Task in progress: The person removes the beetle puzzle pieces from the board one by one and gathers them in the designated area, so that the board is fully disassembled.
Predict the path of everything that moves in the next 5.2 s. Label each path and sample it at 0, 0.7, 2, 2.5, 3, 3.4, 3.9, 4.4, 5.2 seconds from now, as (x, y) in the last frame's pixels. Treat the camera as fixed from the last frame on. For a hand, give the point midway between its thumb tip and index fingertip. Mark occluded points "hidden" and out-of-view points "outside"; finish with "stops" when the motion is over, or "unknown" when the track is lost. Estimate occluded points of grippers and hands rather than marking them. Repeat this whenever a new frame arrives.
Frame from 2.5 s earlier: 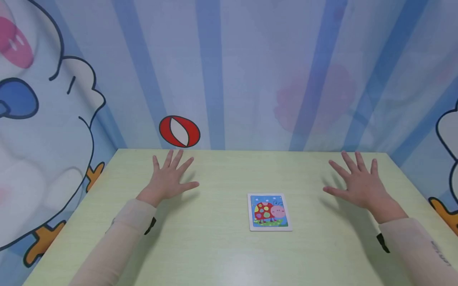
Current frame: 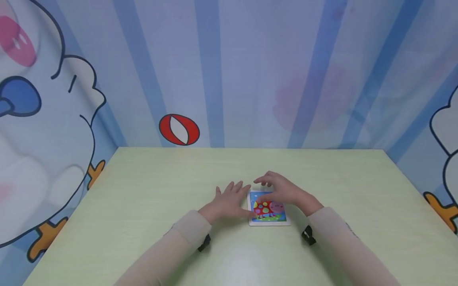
blue corner puzzle piece with yellow tab: (255, 196) (255, 196) (255, 196) (256, 196) (256, 195) (256, 195) (256, 195) (266, 189) (294, 182)
right hand: (253, 187) (252, 192) (253, 193) (253, 193) (254, 192) (255, 190) (256, 189) (266, 182) (291, 176)

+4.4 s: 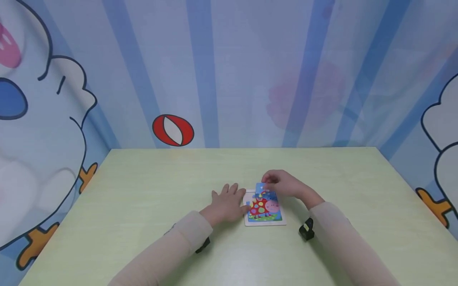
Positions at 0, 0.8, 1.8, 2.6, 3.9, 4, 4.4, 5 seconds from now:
blue corner puzzle piece with yellow tab: (261, 188) (289, 181) stops
right hand: (261, 182) (286, 175) (288, 175) (283, 173) (257, 187) (257, 188) (256, 190) (255, 194)

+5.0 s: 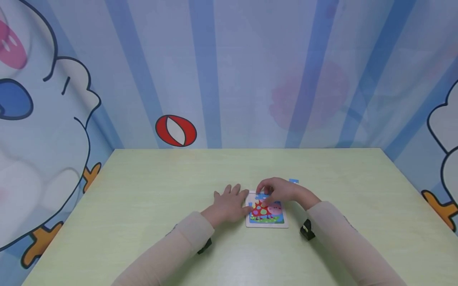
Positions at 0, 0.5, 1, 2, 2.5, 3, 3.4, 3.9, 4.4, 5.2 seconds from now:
blue edge puzzle piece with red patch: (263, 198) (263, 198) (263, 197) (263, 197) (264, 196) (272, 189) (293, 182) (308, 180) (310, 182) (311, 183)
right hand: (257, 195) (256, 196) (256, 196) (258, 193) (260, 191) (269, 182) (289, 176) (302, 175) stops

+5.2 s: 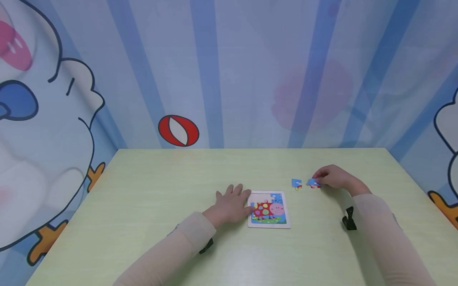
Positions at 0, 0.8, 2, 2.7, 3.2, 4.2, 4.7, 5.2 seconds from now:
right hand: (308, 177) (301, 173) (273, 191) (270, 195) (269, 198) (270, 199) (270, 195) (271, 195)

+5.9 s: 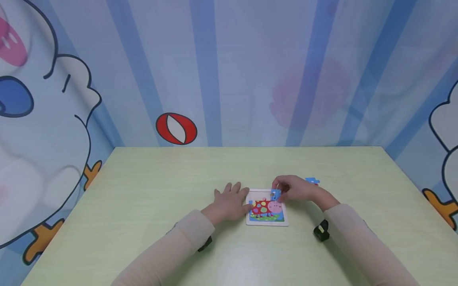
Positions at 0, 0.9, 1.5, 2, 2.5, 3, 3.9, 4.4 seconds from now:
blue corner puzzle piece with antennae: (276, 195) (296, 183) (323, 177) (330, 180) stops
right hand: (271, 191) (292, 177) (315, 171) (321, 174) (321, 175) (321, 175) (295, 171) (271, 185)

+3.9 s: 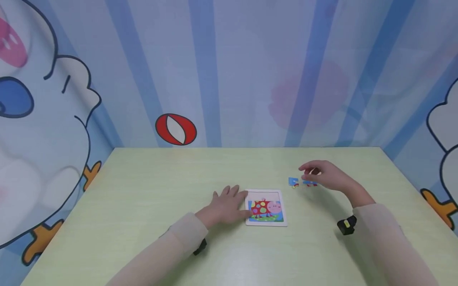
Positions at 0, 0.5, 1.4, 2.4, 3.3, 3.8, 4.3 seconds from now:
right hand: (294, 172) (271, 185) (253, 197) (254, 201) (254, 200) (255, 199) (256, 196)

